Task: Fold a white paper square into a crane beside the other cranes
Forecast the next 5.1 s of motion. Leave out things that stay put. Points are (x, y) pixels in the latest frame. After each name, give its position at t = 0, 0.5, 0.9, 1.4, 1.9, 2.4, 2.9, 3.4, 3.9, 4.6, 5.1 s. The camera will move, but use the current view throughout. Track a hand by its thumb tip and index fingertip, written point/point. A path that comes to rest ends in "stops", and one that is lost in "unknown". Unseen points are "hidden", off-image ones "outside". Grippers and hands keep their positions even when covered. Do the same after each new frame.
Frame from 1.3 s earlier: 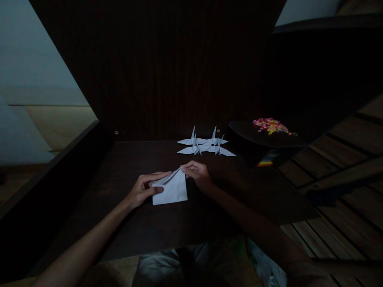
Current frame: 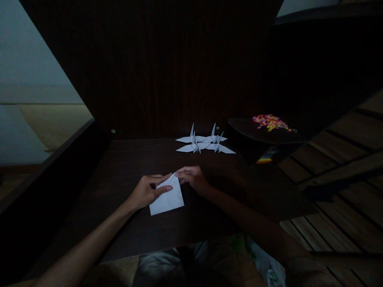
folded white origami paper: (168, 196) (168, 197) (166, 197) (165, 198) (166, 202) (165, 203) (167, 203) (173, 194) (178, 191) (168, 173) (166, 178)
left hand: (172, 188)/(174, 175) (171, 186)/(174, 175) (170, 183)/(172, 177) (171, 182)/(172, 179) (171, 184)/(171, 186) (171, 185)/(171, 187) (172, 185)/(171, 185) (173, 189)/(173, 185) (173, 195)/(178, 181) (168, 180)/(165, 163) (170, 181)/(168, 169)
right hand: (176, 174)/(175, 175) (176, 174)/(175, 176) (175, 175)/(173, 178) (172, 178)/(172, 180) (174, 177)/(172, 181) (172, 179)/(170, 183) (172, 180)/(172, 181) (177, 171)/(177, 173) (179, 167)/(180, 169) (175, 177)/(173, 164) (172, 182)/(172, 171)

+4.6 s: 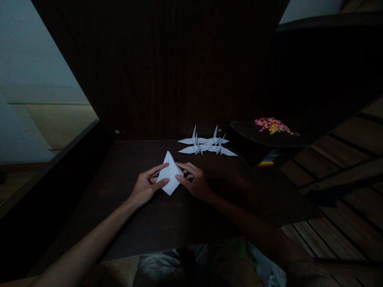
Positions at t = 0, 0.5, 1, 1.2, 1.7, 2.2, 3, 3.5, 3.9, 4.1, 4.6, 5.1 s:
folded white origami paper: (171, 174) (169, 178) (171, 191) (171, 193) (169, 198) (170, 201) (167, 185) (162, 180) (161, 180) (157, 177) stops
left hand: (170, 180)/(168, 164) (172, 182)/(170, 170) (175, 194)/(174, 183) (176, 194)/(173, 187) (176, 196)/(169, 192) (177, 199)/(170, 196) (165, 185)/(174, 183) (174, 186)/(175, 184) (173, 184)/(174, 185) (173, 186)/(178, 184) (176, 185)/(179, 186) (176, 184)/(178, 186)
right hand: (177, 177)/(175, 164) (174, 183)/(175, 172) (177, 175)/(181, 180) (176, 176)/(181, 182) (175, 182)/(182, 186) (174, 180)/(180, 189) (187, 181)/(183, 178) (181, 185)/(180, 186) stops

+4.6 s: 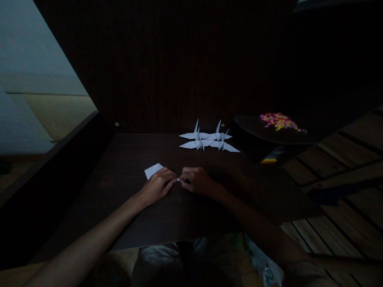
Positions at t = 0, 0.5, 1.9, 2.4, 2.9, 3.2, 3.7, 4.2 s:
right hand: (181, 182)/(181, 183) (181, 183)/(182, 184) (183, 183)/(181, 181) (183, 190)/(184, 189) (185, 187)/(185, 187) (184, 184)/(184, 185) (182, 185)/(183, 185) (180, 188)/(183, 187)

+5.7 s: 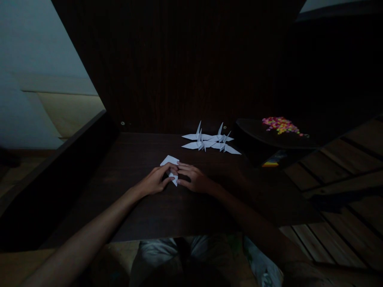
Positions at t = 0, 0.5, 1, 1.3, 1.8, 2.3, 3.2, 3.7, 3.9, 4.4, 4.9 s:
left hand: (174, 178)/(178, 172) (173, 180)/(172, 159) (172, 180)/(171, 172) (171, 178)/(171, 169) (172, 178)/(173, 167) (172, 178)/(173, 168) (170, 178)/(171, 173) stops
right hand: (178, 183)/(173, 173) (176, 180)/(173, 175) (177, 179)/(173, 175) (175, 177)/(173, 174) (174, 176)/(174, 166) (171, 175)/(175, 166) (173, 171)/(173, 165) (171, 168)/(172, 163) (171, 167)/(171, 166) (174, 176)/(170, 165) (173, 180)/(170, 165)

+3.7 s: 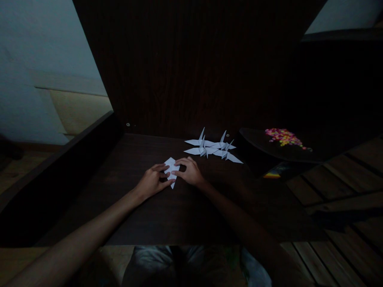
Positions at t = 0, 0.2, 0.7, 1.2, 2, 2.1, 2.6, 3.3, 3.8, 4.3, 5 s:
folded white origami paper: (171, 171) (171, 170) (171, 171) (171, 171) (171, 170) (171, 170) (171, 171) (171, 171) (171, 171) (174, 175) (180, 173)
left hand: (174, 181)/(172, 176) (173, 180)/(172, 176) (171, 181)/(172, 176) (171, 181)/(172, 176) (170, 181)/(172, 172) (170, 181)/(171, 173) (168, 180)/(171, 174) (168, 178)/(170, 172) (169, 178)/(170, 173) (173, 177)/(170, 163) (179, 169)/(179, 162)
right hand: (172, 173)/(173, 167) (172, 171)/(172, 170) (174, 180)/(171, 169) (173, 184)/(171, 168) (174, 188)/(171, 172) (177, 189)/(171, 175) (176, 191)/(170, 176) (177, 191)/(172, 173) (175, 185)/(171, 177) (177, 173)/(178, 166) (183, 169)/(183, 160)

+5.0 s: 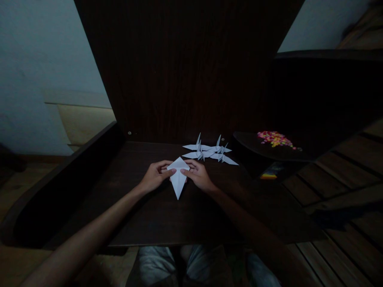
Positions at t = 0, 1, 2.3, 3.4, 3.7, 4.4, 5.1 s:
folded white origami paper: (178, 175) (184, 182) (189, 177) (189, 181) (190, 183) (186, 173) (186, 176)
left hand: (177, 171)/(177, 165) (182, 173)/(183, 170) (185, 176)/(184, 168) (183, 173)/(184, 173) (186, 181)/(187, 172) (180, 168)/(181, 169) (182, 179)/(187, 172)
right hand: (181, 171)/(181, 163) (186, 176)/(187, 166) (189, 175)/(192, 162) (193, 167)/(193, 163) (194, 168)/(192, 161) (188, 176)/(191, 162) (188, 177)/(187, 166)

